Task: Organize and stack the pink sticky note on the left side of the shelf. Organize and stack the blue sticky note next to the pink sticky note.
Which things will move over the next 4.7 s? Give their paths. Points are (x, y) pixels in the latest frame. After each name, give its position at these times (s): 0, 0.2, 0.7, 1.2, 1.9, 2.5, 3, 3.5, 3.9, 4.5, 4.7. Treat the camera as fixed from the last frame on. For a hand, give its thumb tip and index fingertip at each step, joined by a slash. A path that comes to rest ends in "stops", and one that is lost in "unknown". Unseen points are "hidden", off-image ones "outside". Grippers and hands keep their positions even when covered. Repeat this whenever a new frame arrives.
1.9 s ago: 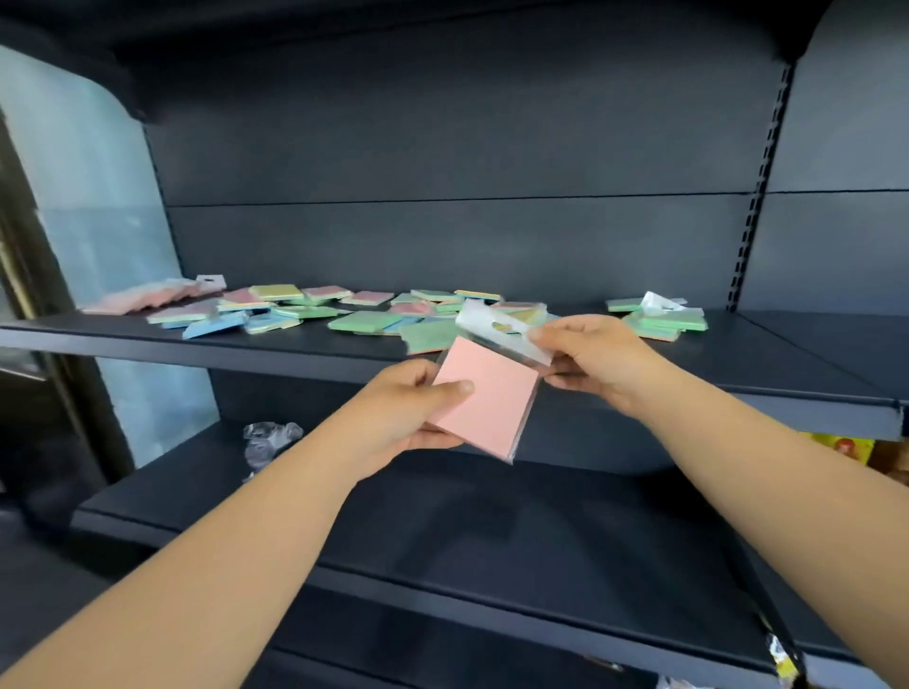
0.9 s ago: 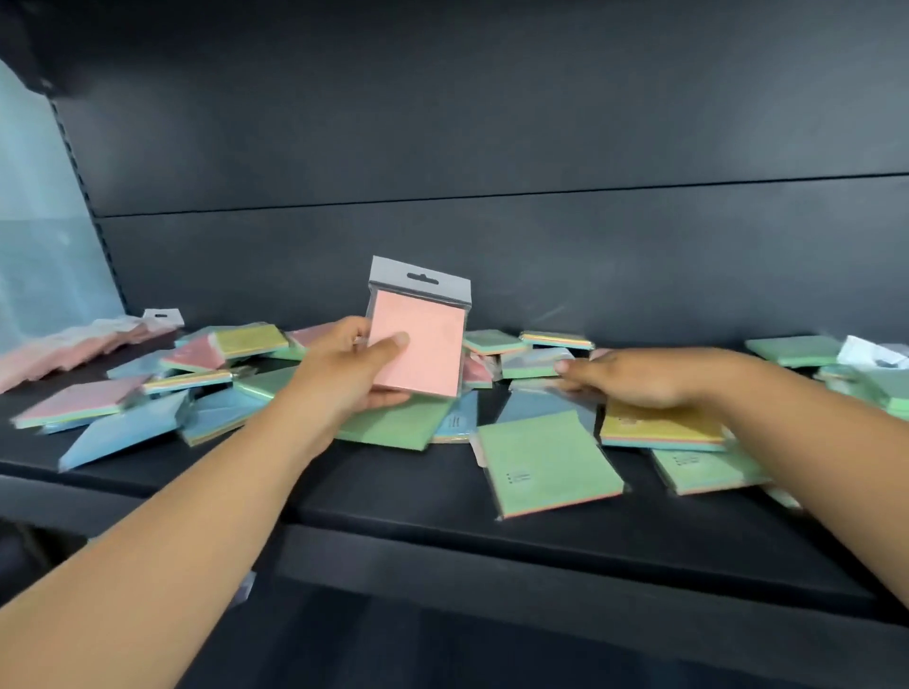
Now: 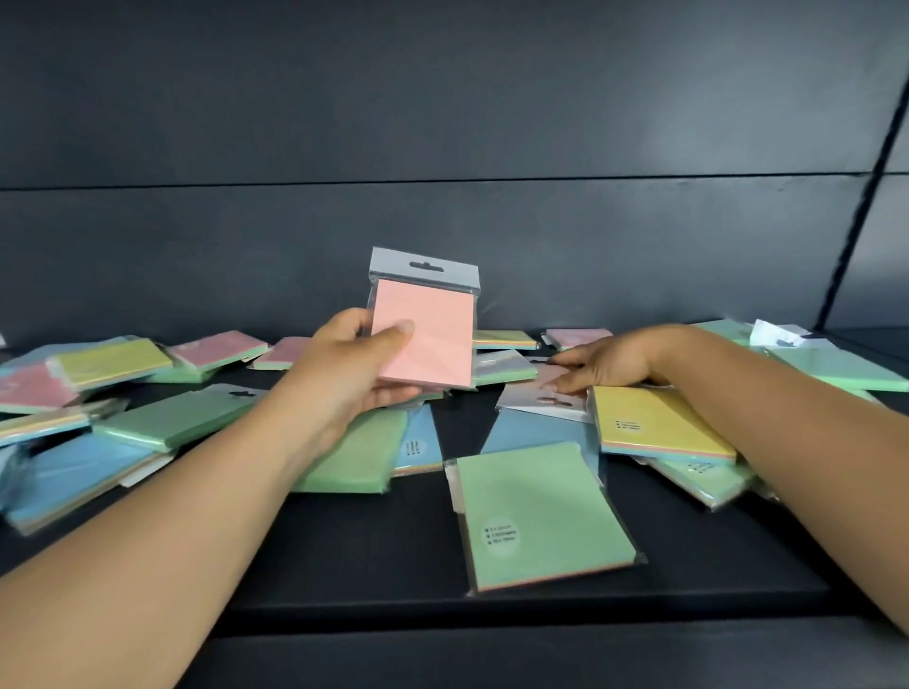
pink sticky note pack: (423, 331) (418, 327) (426, 331) (411, 315) (30, 314) outside outside outside outside hidden hidden
pink sticky note pack: (543, 384) (556, 375) (563, 371) (576, 336) (254, 273) outside outside outside outside outside outside
left hand: (408, 314)/(407, 320) (402, 313)/(399, 318) (411, 317)/(410, 322) (398, 309)/(397, 312) (16, 335)/outside outside outside outside outside outside outside
right hand: (539, 387)/(543, 361) (552, 376)/(576, 363) (559, 379)/(601, 392) (573, 329)/(593, 327) (302, 307)/(275, 295) outside outside outside outside outside outside

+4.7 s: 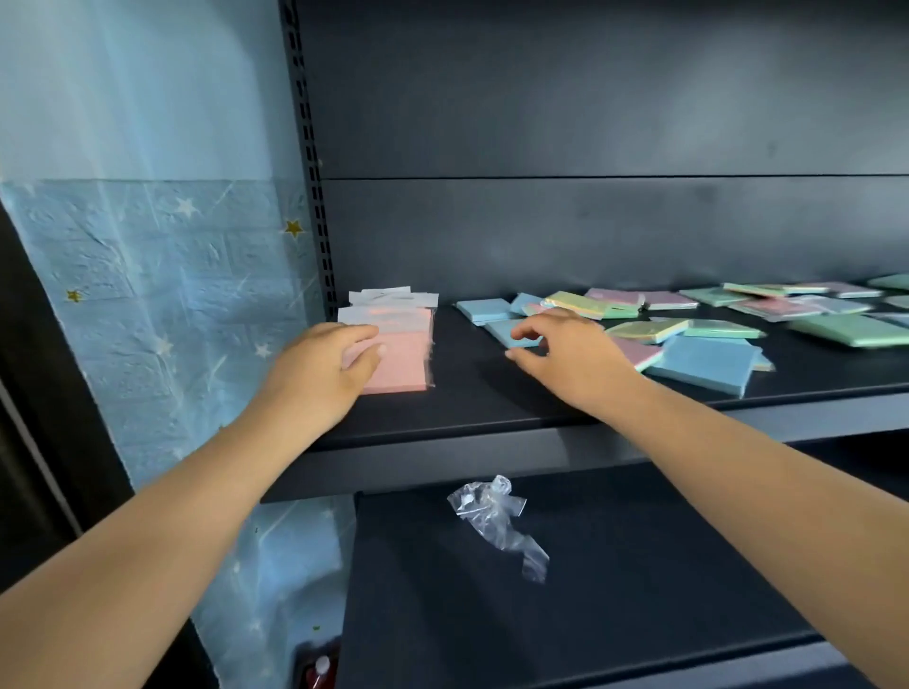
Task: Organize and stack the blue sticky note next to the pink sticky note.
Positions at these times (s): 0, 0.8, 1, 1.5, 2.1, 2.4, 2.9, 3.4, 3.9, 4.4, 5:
blue sticky note pack: (508, 332) (650, 355) (655, 353) (544, 354) (519, 295) (506, 275) (457, 254) (447, 247) (479, 286) (476, 311) hidden
blue sticky note pack: (484, 310) (484, 310) (484, 310) (484, 310) (484, 310) (484, 310) (483, 315) (492, 298) (529, 256) (501, 297) (483, 303)
yellow-topped multicolor note pack: (578, 304) (578, 304) (578, 304) (577, 296) (642, 295) (650, 297) (663, 300) stops
pink-topped multicolor note pack: (563, 319) (563, 319) (563, 319) (544, 312) (595, 308) (611, 307) hidden hidden hidden hidden (625, 317)
pink-topped multicolor note pack: (636, 352) (653, 330) (670, 325) (711, 313) stops
left hand: (380, 337)/(376, 316) (603, 344)/(558, 372) (622, 359)/(582, 369) (520, 345)/(485, 339) (497, 304)/(495, 294) (486, 280)/(480, 272) (435, 252)/(430, 249) (428, 245)/(423, 242) (465, 287)/(470, 282) (460, 268)/(469, 272) (568, 311)/(509, 330)
right hand: (503, 346)/(507, 328) (643, 322)/(631, 334) (653, 316)/(656, 329) (559, 316)/(576, 334) (597, 310)/(598, 317) (607, 305)/(623, 318) (458, 304)/(492, 301) (490, 309)/(497, 273) (539, 261)/(539, 256) (514, 295)/(520, 290) (558, 293)/(587, 299)

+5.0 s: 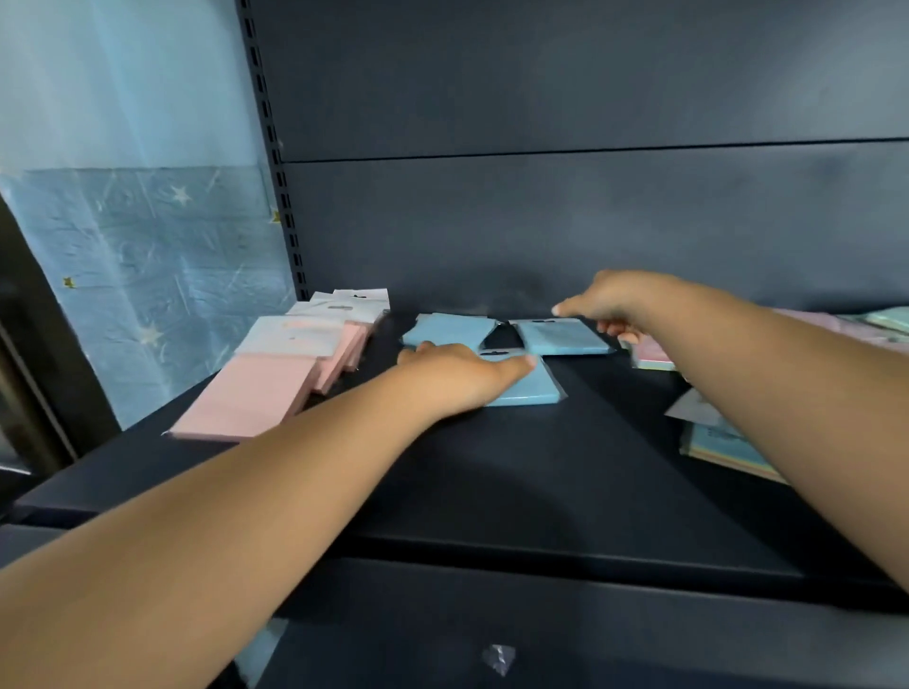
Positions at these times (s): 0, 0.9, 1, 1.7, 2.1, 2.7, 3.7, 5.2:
blue sticky note pack: (520, 381) (441, 360) (435, 341) (438, 336) (438, 336) (438, 336) (438, 336) hidden
blue sticky note pack: (561, 335) (570, 331) (578, 310) (429, 381) (420, 393) (433, 366) (424, 367) (424, 367)
blue sticky note pack: (813, 449) (813, 449) (813, 449) (813, 449) (813, 449) hidden (904, 453) outside
left hand: (531, 347)/(467, 360) (429, 355)/(413, 323) (419, 338)/(415, 309) (392, 322)/(408, 322) (420, 405)/(423, 376) (421, 381)/(424, 355) (784, 397)/(719, 467) (902, 377)/(881, 359)
right hand: (552, 313)/(590, 325) (573, 338)/(587, 334) (587, 318)/(590, 309) (455, 381)/(452, 363) (470, 316)/(480, 335) (460, 292)/(463, 312) (861, 466)/(844, 405) outside

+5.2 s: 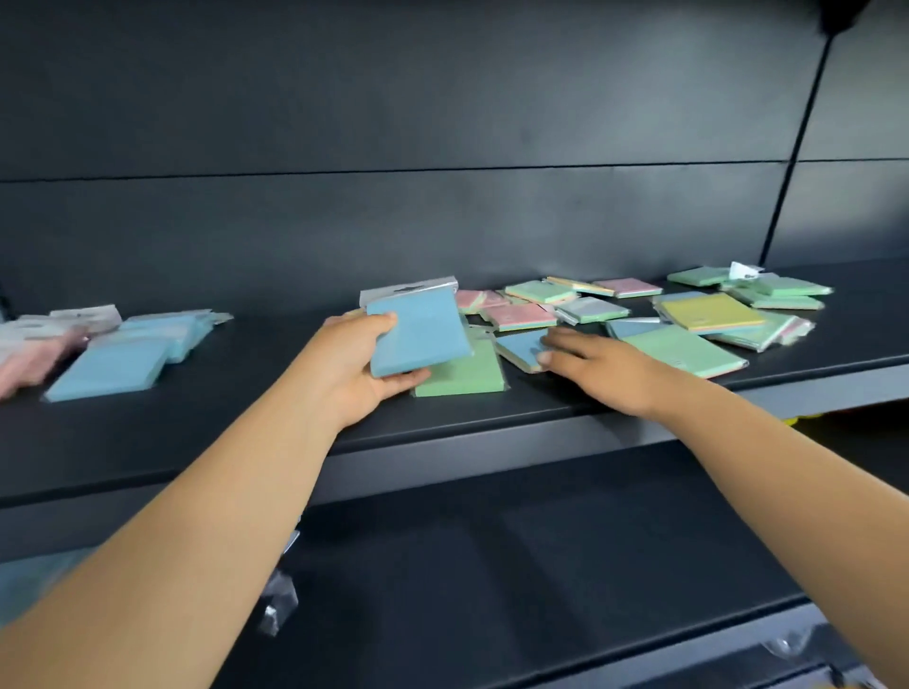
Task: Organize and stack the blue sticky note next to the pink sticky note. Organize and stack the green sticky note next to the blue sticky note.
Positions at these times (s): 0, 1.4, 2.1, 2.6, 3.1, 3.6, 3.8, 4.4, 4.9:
blue sticky note pack: (419, 330) (534, 300) (19, 390) (1, 397) (79, 374) (13, 398) hidden hidden hidden
blue sticky note pack: (635, 328) (644, 320) (327, 307) (179, 304) (167, 320) (93, 359) (46, 406) (37, 420) (37, 420)
left hand: (398, 321)/(400, 312) (506, 291)/(508, 278) outside outside (68, 358)/(61, 377) outside outside outside (249, 375)/(256, 355)
right hand: (536, 349)/(534, 336) (643, 338)/(653, 283) (336, 326)/(332, 284) (192, 298)/(183, 274) (183, 314)/(176, 297) (110, 352)/(97, 334) (63, 394)/(59, 392) (136, 366)/(176, 385) (331, 351)/(335, 347)

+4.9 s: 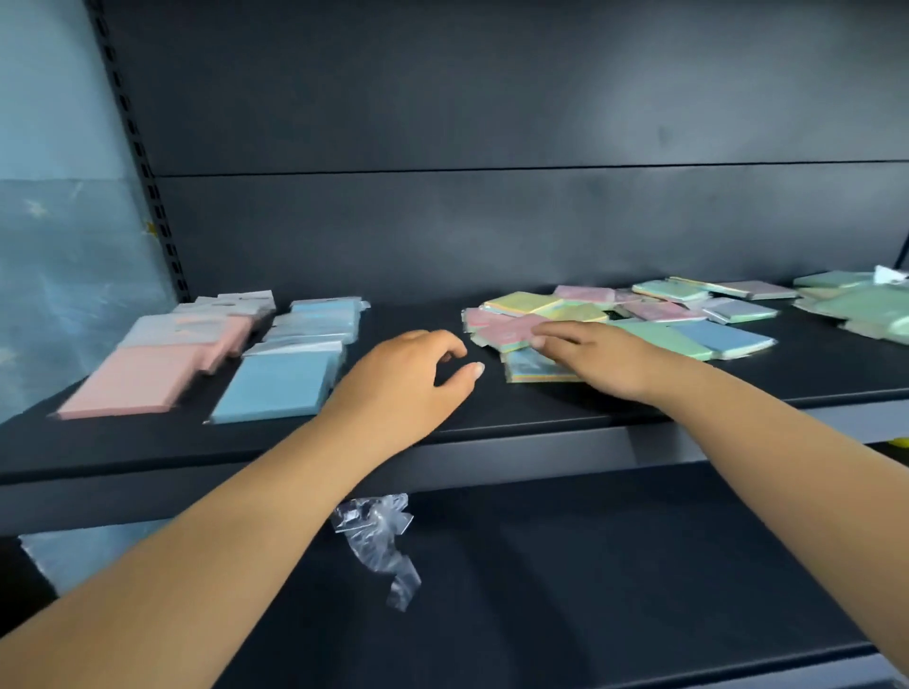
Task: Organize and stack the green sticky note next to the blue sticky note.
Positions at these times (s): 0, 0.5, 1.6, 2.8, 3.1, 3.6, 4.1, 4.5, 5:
green sticky note pack: (665, 340) (661, 335) (515, 300) (534, 308) (492, 276) (400, 291) (424, 298) (420, 301) hidden
green sticky note pack: hidden (613, 336) (621, 328) (635, 304) (575, 279) (452, 265) (481, 288) (478, 300) (418, 327)
left hand: (482, 351)/(470, 335) (581, 361)/(531, 321) (483, 298)/(505, 283) (500, 299)/(516, 288) (455, 260)/(473, 253) (386, 276)/(379, 271) (406, 293)/(404, 297) (400, 302)/(399, 298) (376, 269)/(359, 279)
right hand: (530, 335)/(518, 333) (657, 348)/(644, 310) (617, 315)/(635, 309) (643, 280)/(642, 262) (596, 266)/(591, 231) (475, 258)/(470, 257) (497, 269)/(490, 268) (481, 262)/(475, 275) (429, 291)/(434, 297)

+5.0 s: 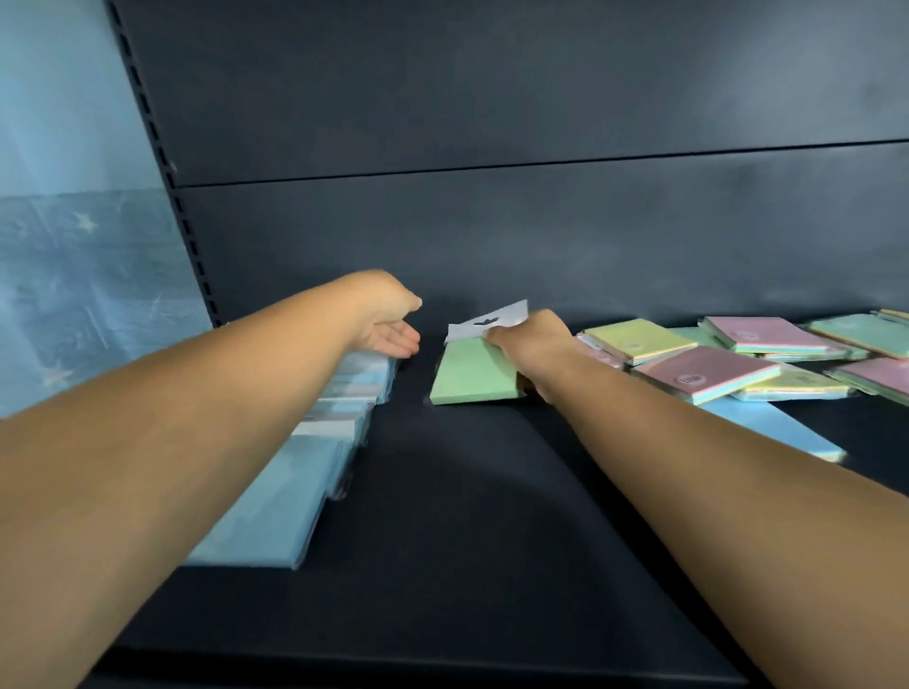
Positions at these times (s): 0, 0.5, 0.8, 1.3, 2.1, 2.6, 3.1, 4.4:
green sticky note pack: (476, 368) (485, 378) (447, 364) (447, 364) hidden hidden hidden hidden
left hand: (419, 301)/(401, 310) (494, 334)/(496, 329) (633, 379)/(625, 391) outside outside outside outside outside
right hand: (490, 329)/(495, 335) (533, 321)/(555, 350) (785, 324)/(774, 334) outside outside outside outside outside

